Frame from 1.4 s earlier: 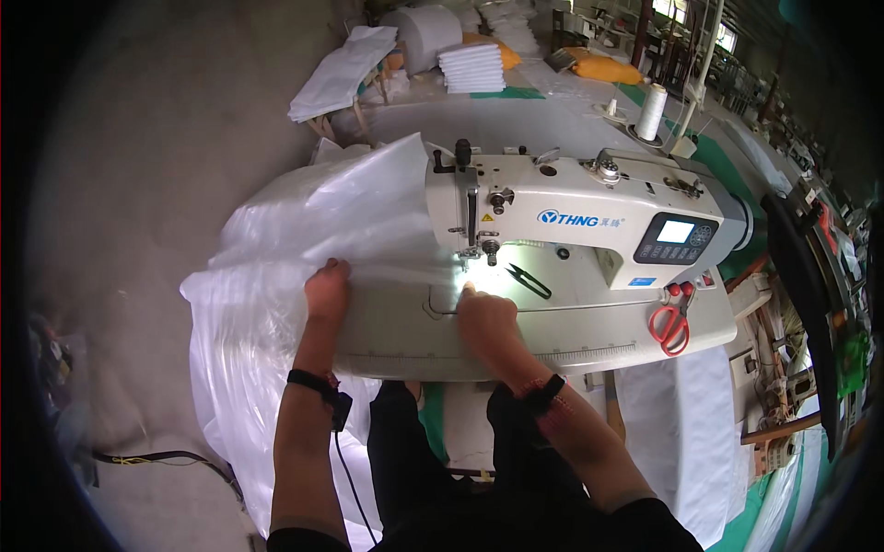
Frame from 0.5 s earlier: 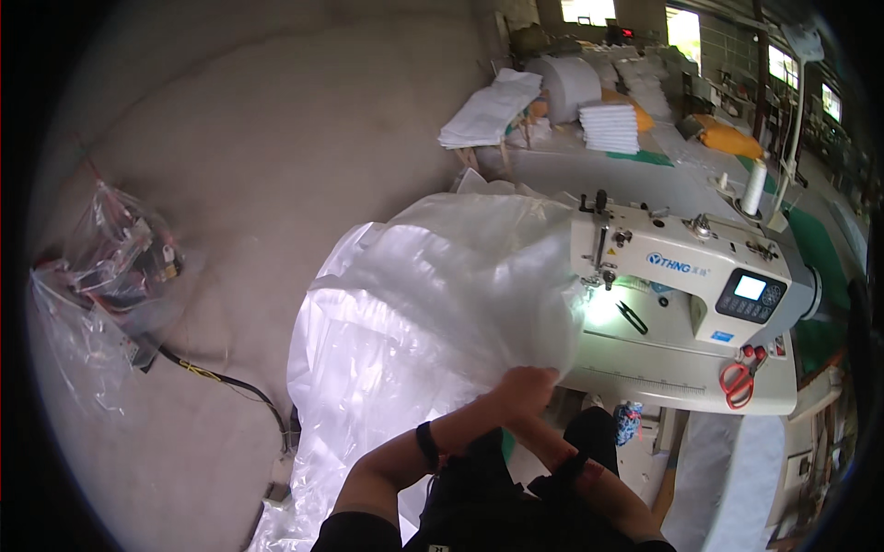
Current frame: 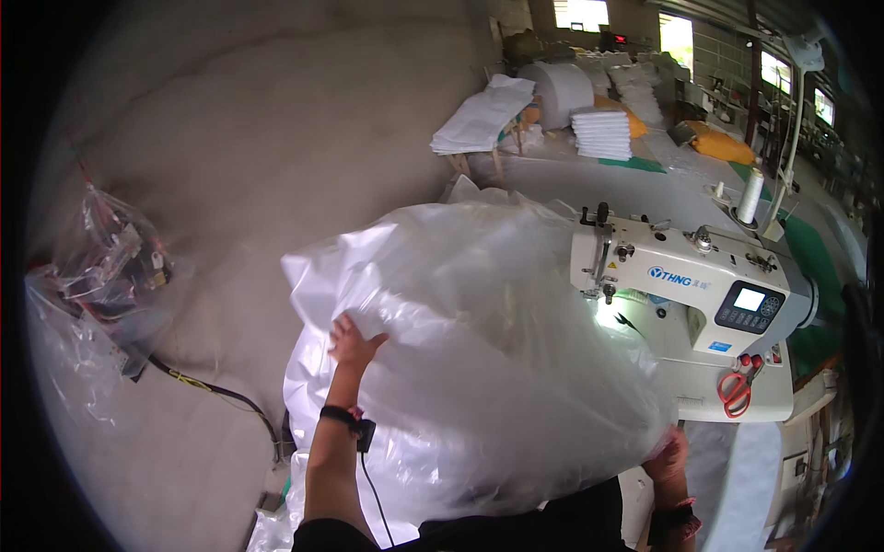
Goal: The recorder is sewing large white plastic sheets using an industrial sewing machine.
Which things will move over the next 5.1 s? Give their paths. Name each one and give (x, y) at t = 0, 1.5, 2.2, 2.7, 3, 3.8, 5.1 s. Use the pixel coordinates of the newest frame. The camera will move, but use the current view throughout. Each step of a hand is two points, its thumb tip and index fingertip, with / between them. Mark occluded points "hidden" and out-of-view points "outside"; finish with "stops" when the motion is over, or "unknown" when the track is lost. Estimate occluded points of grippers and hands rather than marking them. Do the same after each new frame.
translucent plastic sheet: (449, 366) (395, 350) (401, 367) (412, 379) (428, 386) (596, 353) (726, 511)
white woven plastic sheet: (732, 483) (732, 483) (732, 483) (732, 483) (732, 483) (730, 519) (752, 518)
left hand: (385, 339)/(341, 315) (420, 318)/(405, 304) unknown
right hand: (673, 426)/(651, 408) (508, 484)/(483, 454) (476, 399)/(480, 411) (515, 425)/(509, 423) (485, 442)/(481, 435) outside (734, 536)/(734, 538)

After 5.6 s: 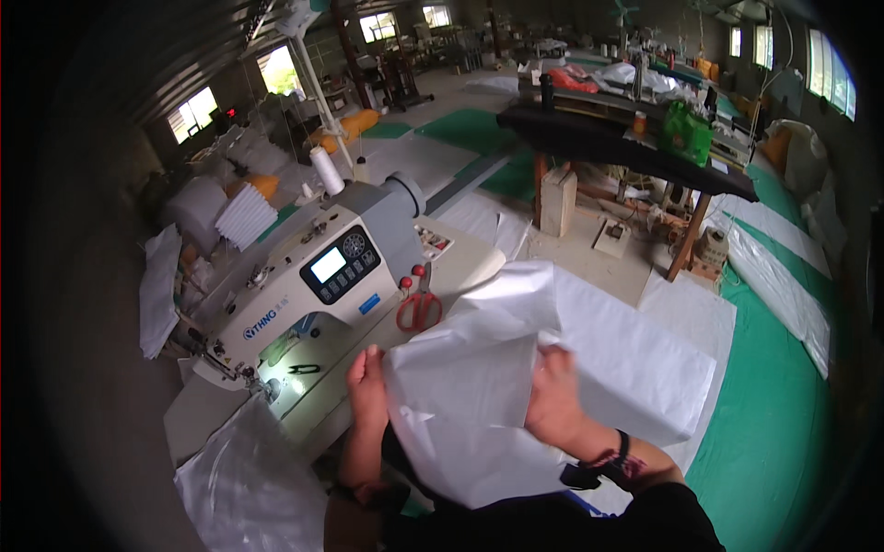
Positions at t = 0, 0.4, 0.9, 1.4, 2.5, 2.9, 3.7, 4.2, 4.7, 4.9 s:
white woven plastic sheet: (504, 379) (520, 368) (502, 380) (224, 420) hidden outside (239, 540) (248, 533) (229, 510) (229, 510)
white woven plastic sheet: hidden (668, 355) (668, 355) (611, 342) (531, 380) stops
left hand: (379, 349)/(389, 355) (467, 406)/(465, 389) (295, 381)/(296, 382) (237, 415)/(233, 414) unknown
right hand: (503, 394)/(508, 361) (474, 404)/(465, 378) (626, 358)/(618, 353) (723, 325)/(722, 324) (495, 444)/(481, 425) (251, 533)/(211, 494) (242, 488)/(233, 490) (310, 499)/(295, 498) (335, 497)/(333, 483) (327, 497)/(332, 483)

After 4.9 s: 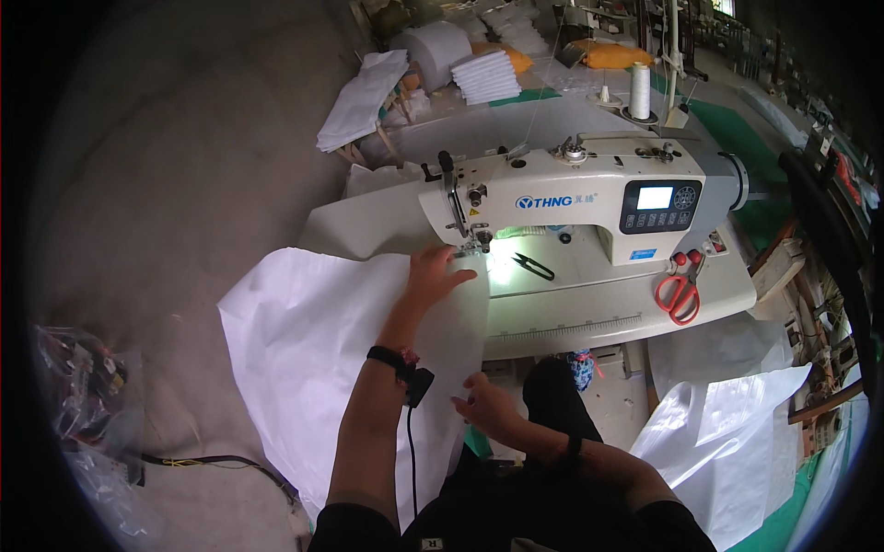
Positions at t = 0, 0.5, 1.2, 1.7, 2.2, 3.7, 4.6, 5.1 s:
white woven plastic sheet: (345, 366) (347, 374) (354, 376) (354, 379) (355, 375) (361, 383) (358, 376) (355, 372)
left hand: (464, 271)/(452, 254) (433, 261)/(424, 260) (458, 268)/(452, 262) (460, 267)/(454, 271) (465, 266)/(463, 270) (476, 266)/(476, 270) (470, 272)/(463, 267) (475, 284)/(477, 269)
right hand: (458, 401)/(471, 390) (440, 419)/(433, 410) (486, 312)/(497, 296) (463, 275)/(467, 279) (468, 273)/(477, 277) (483, 279)/(477, 288) (480, 313)/(484, 289) (477, 304)/(479, 298)

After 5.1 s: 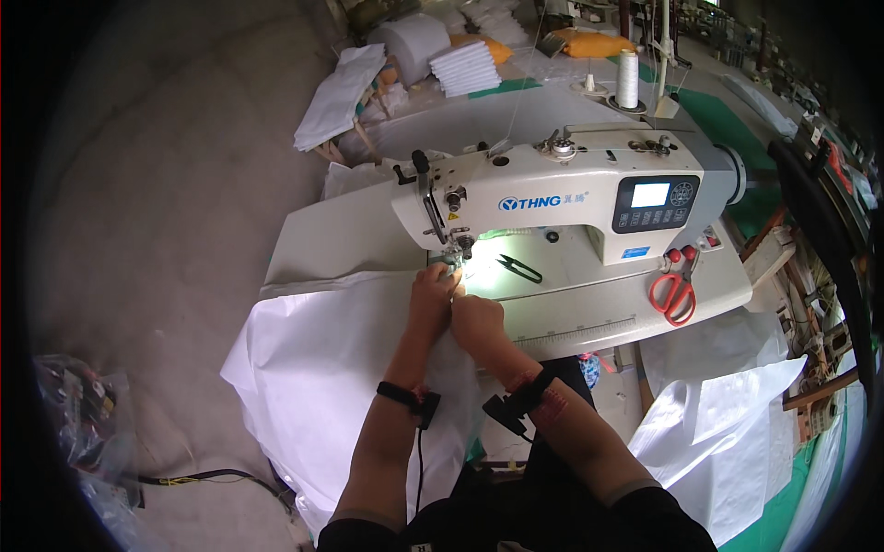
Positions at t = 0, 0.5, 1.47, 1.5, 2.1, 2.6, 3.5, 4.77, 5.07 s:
translucent plastic sheet: hidden hidden hidden hidden hidden hidden (410, 466) outside outside
white woven plastic sheet: (338, 386) (343, 385) (345, 381) (344, 383) (339, 384) (340, 380) (343, 351) (345, 412) (355, 422)
left hand: (459, 289)/(460, 273) (464, 291)/(462, 281) (465, 291)/(461, 284) (466, 292)/(462, 285) (463, 289)/(462, 281) (436, 334)/(426, 324) (358, 312)/(354, 297) (337, 444)/(336, 445) (395, 473)/(391, 474)
right hand: (462, 310)/(463, 303) (468, 332)/(472, 332) (477, 237)/(470, 245) (477, 236)/(470, 244) (488, 254)/(480, 254) (477, 394)/(472, 386) (457, 448)/(452, 445) (438, 434)/(443, 428) (476, 424)/(487, 419)

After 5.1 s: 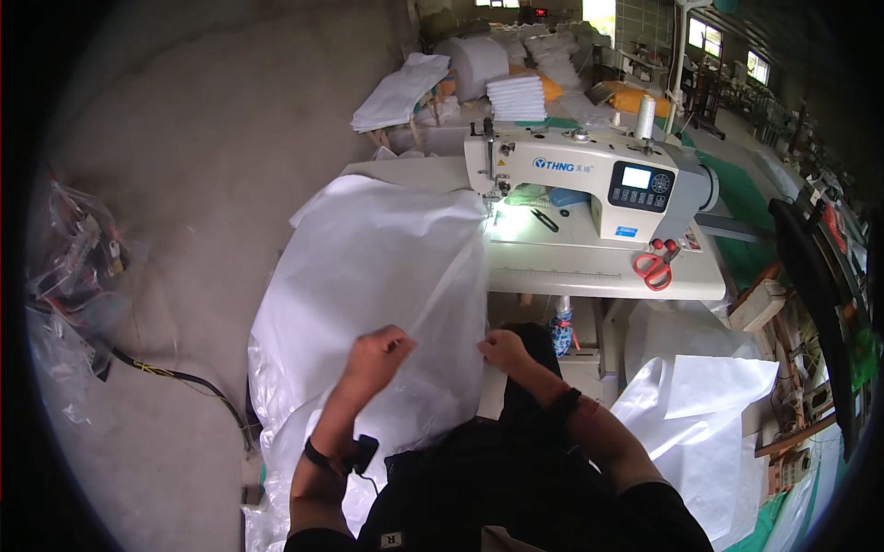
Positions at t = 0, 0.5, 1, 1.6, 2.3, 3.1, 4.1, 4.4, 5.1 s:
translucent plastic sheet: (283, 442) (283, 466) (281, 460) (288, 454) (283, 446) (297, 416) (301, 404) (300, 379) (284, 341)
white woven plastic sheet: (380, 304) (369, 308) (365, 302) (379, 306) (374, 300) (387, 285) (390, 262) (392, 249) (395, 225)
left hand: (408, 341)/(403, 342) (414, 335)/(411, 339) (402, 330)/(397, 328) (448, 368)/(449, 357) (426, 349)/(419, 350) (480, 376)/(470, 381) (482, 314)/(480, 315) (395, 281)/(390, 271) (383, 225)/(377, 211)
right hand: (476, 345)/(486, 347) (428, 355)/(427, 360) (416, 331)/(418, 324) (464, 364)/(471, 354) (431, 425)/(434, 425) (485, 235)/(494, 235) (484, 286)/(495, 265) (489, 275)/(495, 256) (494, 233)/(497, 228)

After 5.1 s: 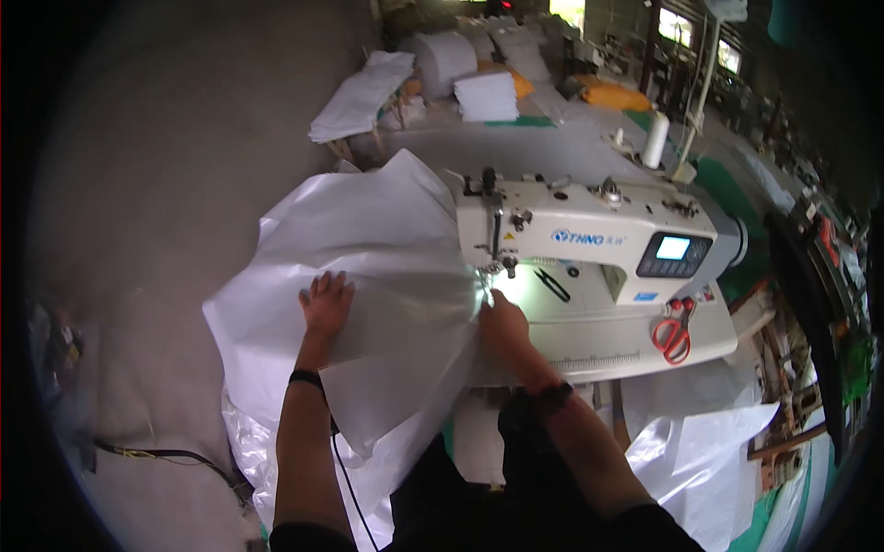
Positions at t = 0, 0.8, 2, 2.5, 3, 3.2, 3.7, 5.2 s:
translucent plastic sheet: (262, 455) (244, 432) (258, 444) (298, 495) (311, 510) (311, 506) (318, 527) (323, 529)
white woven plastic sheet: (366, 297) (350, 295) (370, 344) (376, 356) (386, 376) (381, 371) (392, 386) (373, 362)
left hand: (350, 291)/(341, 273) (334, 340)/(336, 324) (349, 355)/(335, 334) (450, 418)/(419, 380) (437, 422)/(416, 395) (451, 409)/(438, 392) (413, 452)/(416, 449) (466, 459)/(463, 456)
right hand: (491, 304)/(492, 295) (383, 379)/(369, 376) (402, 485)/(391, 484) (476, 467)/(465, 474) (457, 420)/(450, 414) (429, 425)/(422, 418) (448, 452)/(454, 453) (465, 494)/(463, 483)

